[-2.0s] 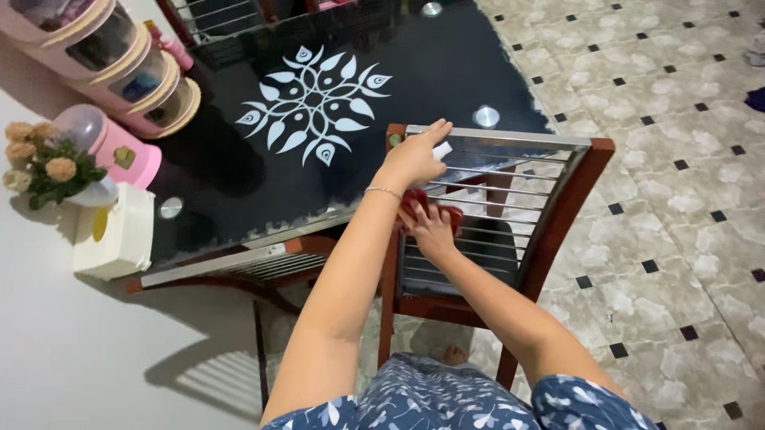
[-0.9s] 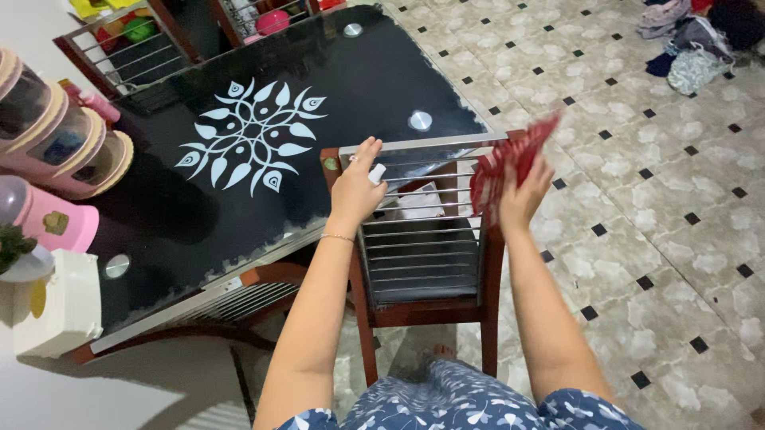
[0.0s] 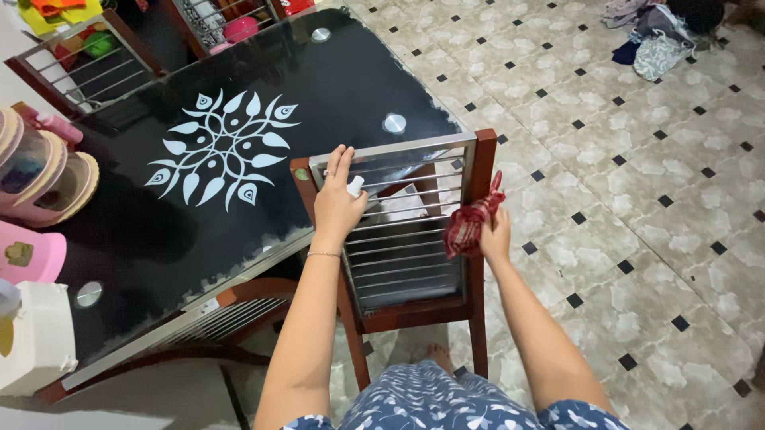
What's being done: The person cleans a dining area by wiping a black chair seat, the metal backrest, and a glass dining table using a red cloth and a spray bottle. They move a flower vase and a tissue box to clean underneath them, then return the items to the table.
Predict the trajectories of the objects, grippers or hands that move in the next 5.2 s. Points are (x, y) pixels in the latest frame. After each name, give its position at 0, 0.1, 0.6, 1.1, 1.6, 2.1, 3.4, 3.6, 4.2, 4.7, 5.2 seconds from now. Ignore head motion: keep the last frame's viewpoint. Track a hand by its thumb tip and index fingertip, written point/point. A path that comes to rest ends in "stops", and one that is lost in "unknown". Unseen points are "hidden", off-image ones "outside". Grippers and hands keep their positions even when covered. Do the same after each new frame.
red checked cloth: (473, 221) (476, 215) (388, 157) (432, 154) (373, 173) (340, 191) (489, 302) (486, 297) (469, 278) (456, 286) (469, 289)
small white spray bottle: (355, 188) (357, 187) (369, 188) (367, 193) (353, 261) (353, 274) (311, 374) (306, 372) (296, 366) (292, 361) (302, 360)
wooden chair with metal backrest and black seat: (404, 239) (404, 239) (404, 239) (404, 239) (404, 239) (426, 258) (359, 352) (343, 358) (329, 343) (316, 322) (315, 318)
left hand: (362, 191)/(352, 148) (364, 190)/(353, 147) (375, 192)/(361, 154) (372, 196)/(357, 148) (358, 221)/(343, 201) (346, 225)/(345, 218) (335, 347)/(325, 332) (332, 346)/(321, 328) (328, 350)/(312, 333) (322, 353)/(306, 331) (323, 369)/(315, 341)
right hand: (483, 206)/(484, 198) (489, 194)/(490, 184) (370, 160)/(377, 149) (414, 163)/(420, 141) (352, 164)/(362, 149) (325, 197)/(326, 172) (471, 312)/(459, 287) (468, 308)/(455, 280) (458, 294)/(432, 265) (449, 297)/(419, 276) (463, 299)/(432, 278)

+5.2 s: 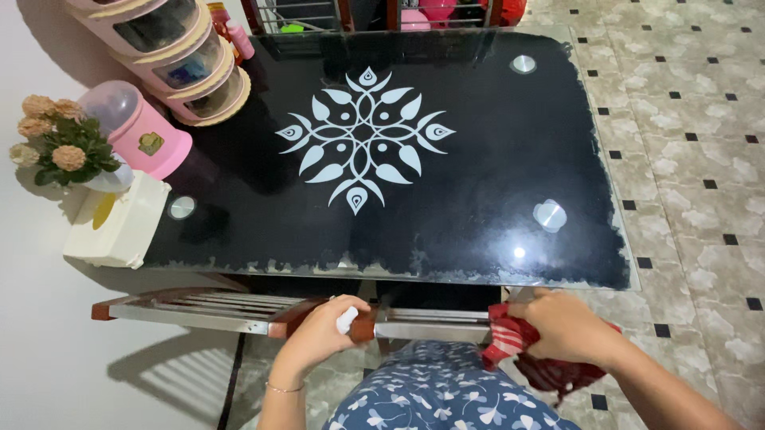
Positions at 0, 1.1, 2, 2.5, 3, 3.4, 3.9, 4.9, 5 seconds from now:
red checked cloth: (540, 346) (519, 227) (517, 255) (531, 258) (478, 266) (381, 321) (434, 241) (384, 320) (423, 273)
small white spray bottle: (347, 321) (302, 259) (335, 262) (340, 277) (346, 293) (350, 306) hidden hidden hidden
wooden chair with metal backrest and black seat: (433, 326) (516, 396) stops
left hand: (362, 340)/(365, 311) (310, 223)/(305, 222) (351, 251)/(338, 279) (374, 245)/(368, 271) (377, 259)/(369, 286) (374, 264)/(362, 296) (347, 262)/(336, 294) (342, 259)/(329, 289) (330, 257)/(322, 285)
right hand: (529, 353)/(503, 313) (499, 227)/(512, 205) (505, 246)/(518, 233) (517, 240)/(536, 237) (473, 279)/(473, 282) (370, 329)/(374, 319) (421, 239)/(434, 243) (384, 341)/(374, 319) (411, 290)/(413, 277)

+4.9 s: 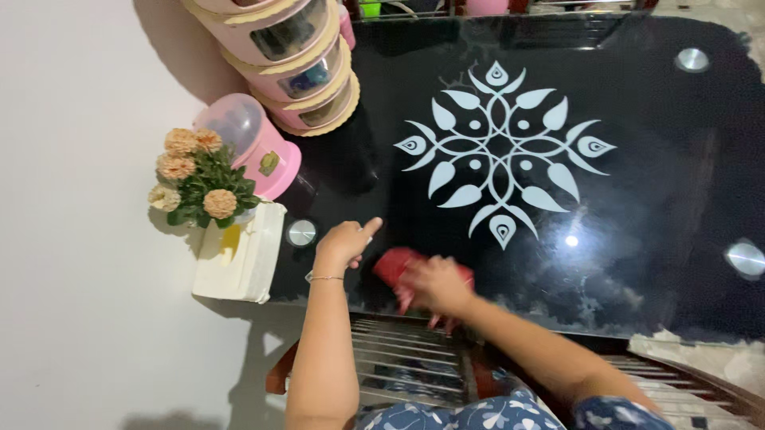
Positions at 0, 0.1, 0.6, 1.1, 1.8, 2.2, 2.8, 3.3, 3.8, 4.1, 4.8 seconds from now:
red checked cloth: (418, 282) (460, 234) (384, 290) (490, 229) (488, 280) (678, 280) (656, 266) (488, 291) (508, 215) (518, 229) (464, 236)
small white spray bottle: hidden hidden hidden hidden (403, 265) (508, 229) (481, 251) (459, 269) (441, 276) (417, 277) (326, 226)
left hand: (379, 218)/(363, 249) (366, 215)/(356, 245) (372, 217)/(358, 242) (383, 222)/(366, 250) (445, 222)/(427, 253) (530, 227)/(502, 252) (537, 207)/(520, 235) (494, 216)/(486, 244) (474, 220)/(464, 250) (444, 220)/(439, 250) (335, 234)/(324, 221)
right hand: (418, 303)/(408, 280) (447, 252)/(449, 239) (355, 303)/(343, 281) (468, 233)/(481, 217) (490, 292)/(471, 263) (648, 278)/(665, 252) (645, 258)/(661, 241) (484, 292)/(473, 268) (493, 221)/(503, 211) (512, 244)/(515, 241) (464, 246)/(465, 228)

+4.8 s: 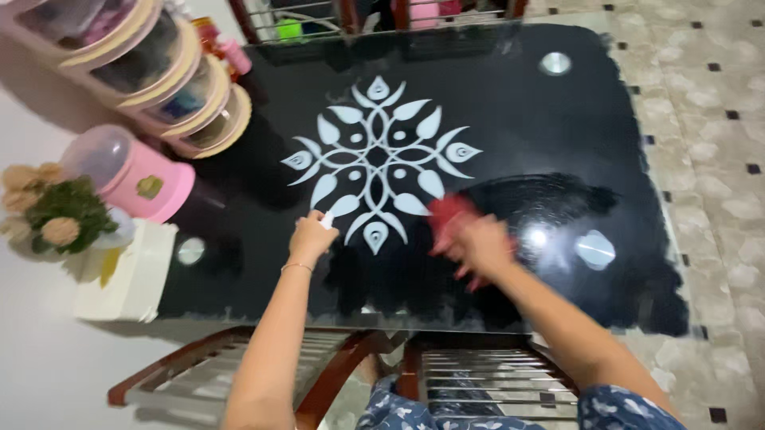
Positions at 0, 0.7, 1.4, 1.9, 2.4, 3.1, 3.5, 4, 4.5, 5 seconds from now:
red checked cloth: (464, 234) (474, 226) (493, 233) (461, 218) (460, 244) (451, 247) (513, 243) (534, 264) (639, 240) (572, 253)
small white spray bottle: (325, 223) (246, 231) hidden hidden hidden (411, 244) (433, 203) (457, 158) (457, 181) (392, 226)
white vase with peach flowers: (62, 217) (62, 217) (154, 206) (390, 165) (479, 206) (464, 186) (495, 147) (512, 122) (510, 140) (499, 157)
left hand: (334, 231)/(323, 219) (245, 225)/(195, 245) (233, 223)/(215, 225) (402, 206)/(389, 206) (431, 219)/(431, 197) (422, 215)/(430, 194) (462, 175)/(459, 172) (475, 155)/(450, 134) (479, 181)/(455, 158) (405, 232)/(381, 220)
right hand: (464, 244)/(465, 226) (460, 240)/(460, 216) (477, 238)/(481, 216) (472, 208)/(473, 196) (482, 185)/(468, 184) (456, 193)/(441, 188) (527, 207)/(505, 207) (512, 275)/(521, 258) (616, 231)/(628, 223) (561, 270)/(564, 257)

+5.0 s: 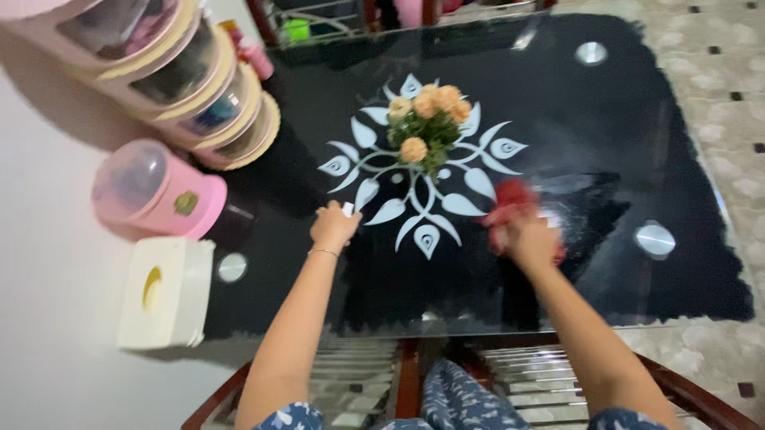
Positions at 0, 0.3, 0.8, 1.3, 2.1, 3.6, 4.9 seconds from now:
red checked cloth: (516, 217) (392, 250) (446, 209) (484, 220) (379, 189) (445, 190) (384, 228)
small white spray bottle: (347, 211) (240, 244) (207, 327) hidden hidden hidden (328, 280)
cream tissue box: (166, 293) (166, 293) (196, 282) (319, 233) (345, 236) (373, 231) (400, 214)
left hand: (360, 216)/(336, 207) (261, 246)/(204, 238) (226, 276)/(208, 278) (362, 247)/(338, 233) (336, 263)/(326, 238) (363, 256)/(356, 233) (361, 233)/(365, 244)
right hand: (508, 234)/(510, 222) (389, 279)/(395, 259) (435, 220)/(436, 199) (472, 231)/(474, 212) (375, 216)/(374, 198) (421, 207)/(426, 204) (379, 247)/(371, 236)

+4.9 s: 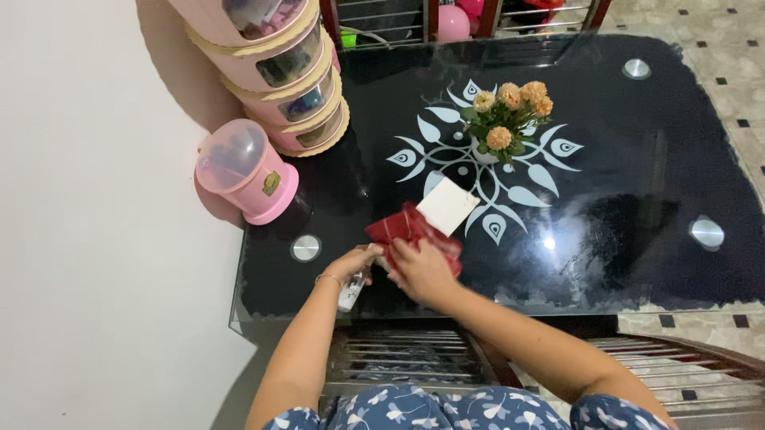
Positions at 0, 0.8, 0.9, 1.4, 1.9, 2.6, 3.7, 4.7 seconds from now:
red checked cloth: (411, 239) (412, 228) (404, 241) (434, 224) (423, 240) (486, 212) (412, 216) (423, 237)
small white spray bottle: (351, 290) (349, 281) (349, 280) (343, 283) (353, 238) (342, 285) (367, 279) (367, 294)
cream tissue box: (430, 225) (429, 233) (428, 239) (412, 239) (410, 219) (418, 230) (417, 220) (424, 238)
left hand: (387, 244)/(387, 257) (401, 252)/(391, 237) (392, 251)/(394, 247) (381, 249)/(378, 254) (380, 238)/(348, 222) (381, 241)/(382, 245) (363, 208)/(386, 230) (383, 236)/(382, 250)
right hand: (407, 258)/(398, 246) (402, 258)/(400, 233) (404, 265)/(393, 245) (423, 250)/(418, 228) (431, 249)/(423, 238) (510, 200)/(507, 186) (399, 248)/(396, 226) (405, 267)/(404, 245)

